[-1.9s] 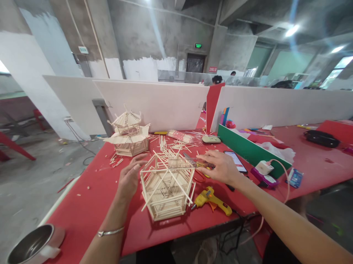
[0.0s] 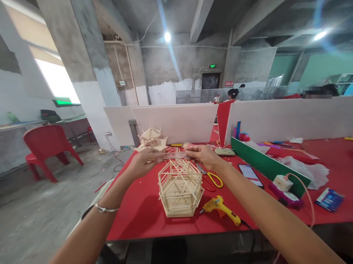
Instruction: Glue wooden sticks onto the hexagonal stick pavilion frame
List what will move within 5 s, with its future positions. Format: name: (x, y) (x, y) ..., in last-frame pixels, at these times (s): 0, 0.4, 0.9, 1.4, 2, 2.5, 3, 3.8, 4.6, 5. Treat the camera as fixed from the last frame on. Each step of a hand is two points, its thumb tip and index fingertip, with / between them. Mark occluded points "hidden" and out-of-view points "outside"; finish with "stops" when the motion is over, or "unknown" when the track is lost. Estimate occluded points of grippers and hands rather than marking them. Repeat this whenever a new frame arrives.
clear plastic ruler: (170, 155) (164, 162) (161, 162) (158, 168) (158, 168) (158, 169) (159, 168) (198, 165) (197, 155) (189, 156)
left hand: (161, 160)/(167, 155) (140, 162)/(145, 164) (152, 164)/(153, 167) (151, 167)/(152, 169) (152, 167)/(154, 170) (152, 168)/(155, 169) (152, 168)/(155, 170) (180, 179)/(183, 175) (146, 171)/(146, 169) (145, 171)/(145, 175)
right hand: (184, 152)/(184, 151) (185, 156)/(186, 156) (178, 163)/(180, 162) (176, 167)/(178, 166) (177, 167)/(178, 167) (177, 167)/(178, 167) (177, 167)/(178, 167) (210, 171)/(202, 167) (202, 158)/(204, 157) (194, 150)/(194, 147)

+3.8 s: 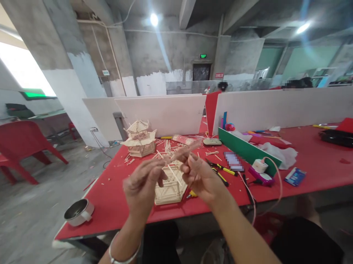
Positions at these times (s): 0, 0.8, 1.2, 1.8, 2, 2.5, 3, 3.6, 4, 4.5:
clear plastic ruler: (178, 154) (184, 146) (177, 148) hidden hidden hidden hidden hidden hidden hidden
yellow hot glue gun: (192, 194) (192, 194) (192, 194) (192, 194) (192, 194) (192, 194) (204, 191) (230, 171) (210, 161) (208, 162)
left hand: (159, 168)/(163, 164) (131, 165)/(131, 163) (131, 164)/(132, 169) (155, 210)/(154, 211) (175, 219)/(167, 231) (153, 198)/(153, 199) (158, 196)/(159, 192) (158, 201)/(160, 194) (158, 202)/(159, 196) (154, 205)/(154, 208)
right hand: (188, 158)/(183, 155) (189, 149)/(191, 148) (181, 142)/(182, 139) (172, 219)/(166, 220) (181, 215)/(175, 215) (183, 198)/(182, 197) (212, 198)/(208, 184) (226, 183)/(228, 183) (207, 169)/(216, 166) (209, 171)/(214, 166)

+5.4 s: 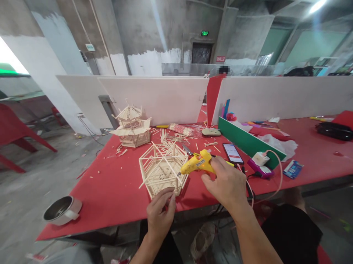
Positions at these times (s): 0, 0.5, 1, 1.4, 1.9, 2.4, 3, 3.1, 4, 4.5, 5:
yellow hot glue gun: (200, 161) (197, 160) (199, 160) (199, 159) (204, 155) (203, 153) (188, 159) stops
hexagonal wooden stick pavilion frame: (164, 172) (163, 172) (163, 172) (164, 171) (164, 171) (153, 174) (148, 177) stops
left hand: (172, 197)/(176, 195) (172, 195)/(176, 194) (174, 194)/(176, 193) (178, 190)/(177, 187) (178, 188)/(178, 186) (159, 192)/(158, 195) (163, 211)/(165, 204) (170, 203)/(172, 194) (173, 191)/(174, 183) (173, 192)/(175, 185) (171, 193)/(173, 187)
right hand: (209, 171)/(208, 160) (207, 168)/(205, 159) (209, 169)/(207, 159) (209, 168)/(207, 159) (207, 165)/(211, 156) (204, 163)/(211, 156) (196, 166)/(197, 157) stops

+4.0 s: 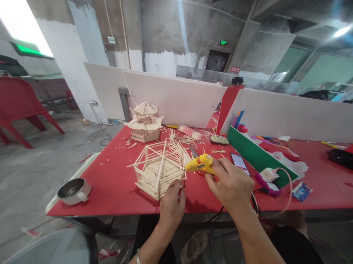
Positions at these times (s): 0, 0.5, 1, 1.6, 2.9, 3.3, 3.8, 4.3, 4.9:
yellow hot glue gun: (202, 164) (203, 163) (203, 162) (202, 164) (198, 164) (194, 164) (213, 157) (206, 156) (203, 147)
left hand: (181, 190)/(182, 182) (181, 191)/(183, 185) (179, 191)/(182, 186) (173, 191)/(175, 193) (175, 189)/(172, 183) (174, 188)/(171, 183) (166, 189)/(165, 193) (143, 186)/(140, 179) (166, 190)/(169, 184)
right hand: (212, 169)/(211, 161) (213, 168)/(211, 161) (213, 168)/(212, 161) (211, 172)/(209, 165) (208, 173)/(205, 166) (205, 171)/(202, 163) (207, 167)/(218, 166) (200, 167)/(211, 164) (199, 157)/(205, 158)

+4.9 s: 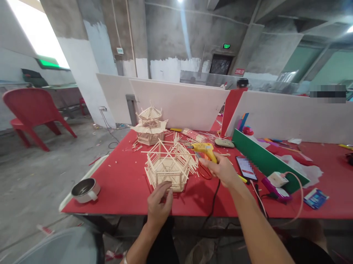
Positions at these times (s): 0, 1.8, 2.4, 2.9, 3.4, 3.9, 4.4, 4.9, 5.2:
yellow hot glue gun: (205, 150) (175, 189) (160, 171) (162, 163) (156, 162) stops
left hand: (170, 191)/(172, 186) (188, 222)/(183, 196) (169, 181)/(152, 190) (170, 175)/(156, 180) (152, 173)/(143, 174) (148, 173)/(145, 171) stops
right hand: (201, 159)/(207, 160) (183, 223)/(190, 194) (196, 182)/(191, 180) (190, 188)/(185, 186) stops

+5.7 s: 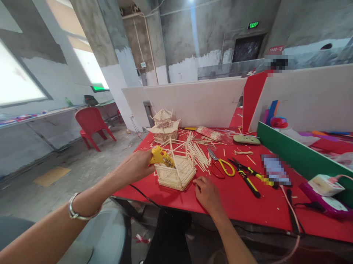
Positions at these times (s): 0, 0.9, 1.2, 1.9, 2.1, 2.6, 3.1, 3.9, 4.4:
yellow hot glue gun: (159, 155) (159, 156) (159, 156) (166, 153) (168, 152) (169, 151) (161, 148) (144, 153) (145, 154)
left hand: (150, 164)/(150, 165) (149, 165)/(149, 165) (149, 165)/(149, 166) (154, 160)/(156, 160) (155, 159)/(157, 158) (156, 157)/(159, 154) (153, 157)/(150, 156) (145, 162)/(136, 165) (143, 164)/(137, 166)
right hand: (198, 185)/(193, 183) (198, 185)/(193, 183) (198, 185)/(193, 183) (198, 185)/(193, 182) (198, 185)/(192, 183) (198, 185)/(193, 184) (197, 171)/(196, 160) (196, 186)/(195, 178) (172, 188)/(173, 176)

